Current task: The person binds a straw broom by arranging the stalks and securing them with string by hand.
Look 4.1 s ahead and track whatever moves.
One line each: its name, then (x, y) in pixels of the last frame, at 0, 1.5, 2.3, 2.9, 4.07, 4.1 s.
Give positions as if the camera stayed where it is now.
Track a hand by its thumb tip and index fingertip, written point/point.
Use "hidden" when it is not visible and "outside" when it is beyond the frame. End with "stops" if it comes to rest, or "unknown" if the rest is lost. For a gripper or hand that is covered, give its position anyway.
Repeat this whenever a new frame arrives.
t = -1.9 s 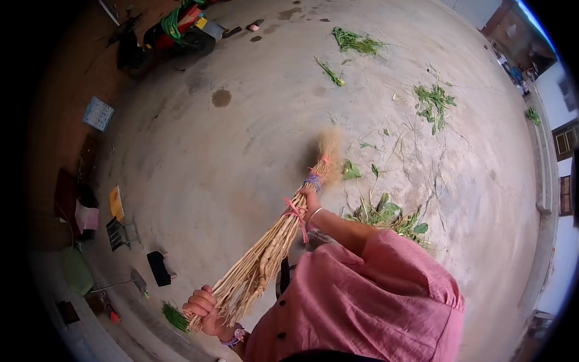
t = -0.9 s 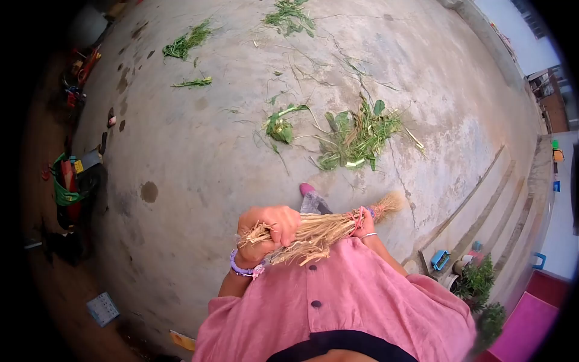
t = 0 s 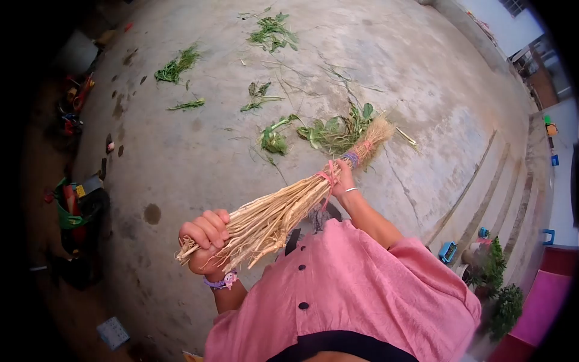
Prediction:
straw broom: (303, 195) (378, 112) (346, 55) (426, 90) (432, 69) (430, 66)
pile of green leaves and stalks: (339, 132) (391, 37) (385, 45) (393, 56) stops
left hand: (214, 245)/(204, 245) (364, 62)/(356, 63) (301, 21)/(292, 28) (430, 49)/(428, 47) (439, 38)/(437, 37) (437, 35)/(435, 34)
right hand: (338, 159)/(329, 163) (392, 127)/(385, 129) (356, 66)/(351, 68) (429, 111)/(424, 113) (427, 81)/(424, 82) (425, 79)/(422, 81)

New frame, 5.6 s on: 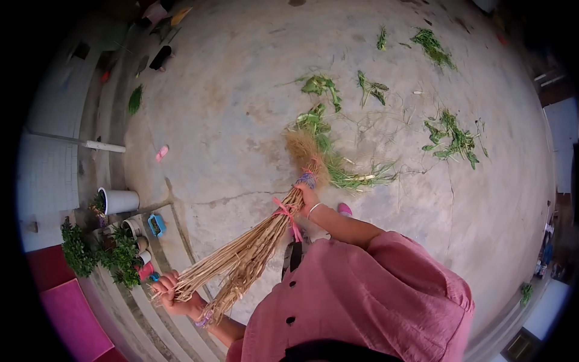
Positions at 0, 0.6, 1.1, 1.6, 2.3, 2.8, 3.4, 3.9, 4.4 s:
straw broom: (271, 228) (304, 208) (363, 202) (349, 168) (311, 56) (243, 59) (302, 14) (305, 7) outside
pile of green leaves and stalks: (333, 163) (397, 136) (396, 113) (440, 118) (410, 124) stops
left hand: (172, 291)/(165, 291) (198, 340)/(190, 341) (276, 241)/(266, 240) (262, 309)/(244, 315) (217, 72)/(208, 77) (123, 82)/(131, 76) outside/(226, 5) outside outside
right hand: (295, 185)/(293, 188) (308, 175)/(306, 176) (388, 170)/(385, 171) (345, 141)/(341, 144) (338, 58)/(336, 61) (246, 68)/(244, 73) (317, 27)/(315, 30) (308, 26)/(304, 31) (329, 1)/(324, 4)

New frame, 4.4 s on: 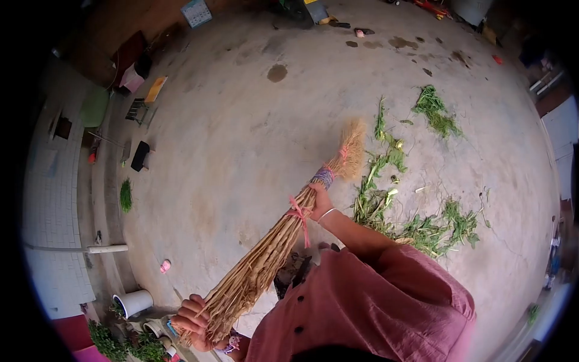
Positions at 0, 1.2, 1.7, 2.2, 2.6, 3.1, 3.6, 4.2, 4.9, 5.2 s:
straw broom: (288, 224) (255, 73) (370, 55) (360, 61) (340, 94) (418, 82) (404, 147) (441, 120) (439, 204) (434, 256)
pile of green leaves and stalks: (407, 226) (407, 226) (407, 226) (407, 226) (407, 226) (484, 105) (486, 118) (514, 149) (432, 224) (432, 224)
left hand: (175, 332)/(179, 325) (173, 52)/(170, 59) (298, 5)/(296, 9) outside (369, 20)/(366, 24) (375, 0)/(371, 3) (432, 62)/(428, 72) (432, 65)/(443, 50) (483, 157)/(494, 156) (484, 234)/(493, 231)
right hand: (309, 184)/(303, 188) (272, 85)/(267, 88) (388, 79)/(385, 81) (384, 127)/(382, 123) (333, 170)/(334, 163) (432, 119)/(428, 117) (397, 222)/(396, 218) (438, 155)/(433, 150) (402, 264)/(403, 256) (397, 291)/(398, 285)

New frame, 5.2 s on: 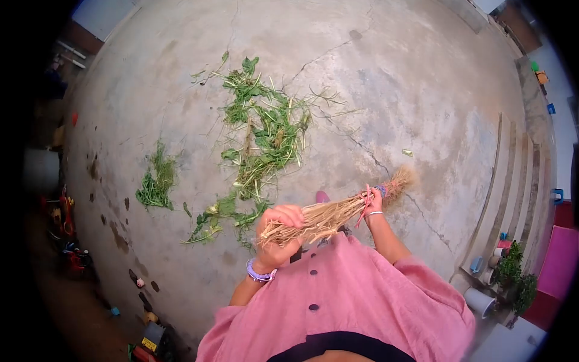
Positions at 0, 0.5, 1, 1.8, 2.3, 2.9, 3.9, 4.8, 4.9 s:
straw broom: (335, 214) (275, 169) (390, 154) (401, 88) (406, 118) (382, 88) (297, 89) (279, 51) (260, 42)
pile of green leaves and stalks: (267, 134) (338, 92) (329, 78) (381, 44) (381, 44) (357, 50) (271, 74) (251, 78) (242, 82)
left hand: (302, 236)/(289, 224) (239, 320)/(207, 335) (385, 148)/(375, 132) (479, 125)/(483, 131) (425, 108)/(411, 95) (469, 133)/(474, 142) (316, 103)/(298, 108) (272, 24)/(260, 27) (284, 10)/(279, 8)
right hand: (373, 188)/(365, 187) (268, 140)/(264, 146) (411, 143)/(407, 144) (362, 84)/(356, 92) (397, 113)/(391, 118) (341, 80)/(336, 89) (282, 88)/(282, 94) (276, 58)/(277, 66) (246, 59)/(248, 65)

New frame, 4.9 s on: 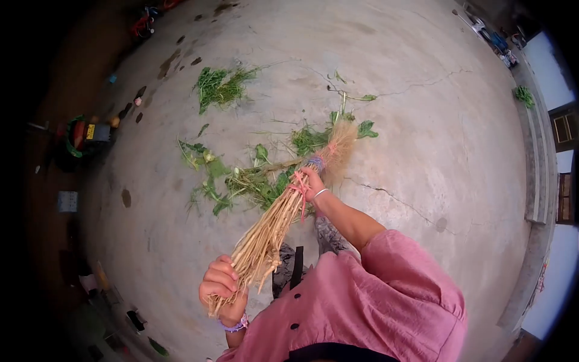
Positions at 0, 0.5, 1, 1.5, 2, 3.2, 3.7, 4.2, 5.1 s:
straw broom: (285, 208) (297, 274) (337, 261) (366, 250) (370, 265) (360, 259) (268, 216) (200, 262) (163, 178)
pile of green leaves and stalks: (276, 176) (261, 217) (309, 238) (291, 187) (334, 143) (310, 110) (260, 129) (216, 127) (159, 114)
left hand: (248, 283)/(227, 288) outside unknown
right hand: (304, 168)/(301, 173) (296, 197)/(290, 204) unknown

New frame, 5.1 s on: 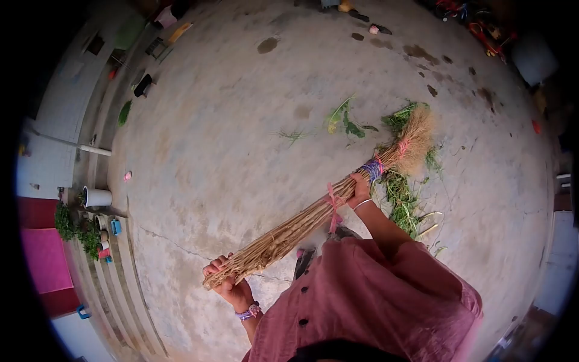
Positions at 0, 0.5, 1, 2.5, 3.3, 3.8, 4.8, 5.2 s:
straw broom: (321, 208) (248, 188) (292, 112) (385, 39) (403, 66) (454, 75) (460, 141) (503, 176)
pile of green leaves and stalks: (400, 186) (405, 129) (372, 105) (427, 88) (437, 136) (466, 148) (469, 180) (481, 219)
left hand: (231, 276)/(216, 271) (197, 308)/(183, 292) (201, 123)/(189, 123) outside (414, 13)/(419, 9) (426, 21)/(423, 10) (491, 99)/(497, 93) (522, 135)/(524, 120)
right hand: (351, 174)/(348, 176) (246, 166)/(244, 171) (332, 107)/(329, 111) (414, 95)/(411, 92) (397, 116)/(394, 112) (465, 108)/(461, 107) (439, 183)/(436, 177) (492, 193)/(490, 189)

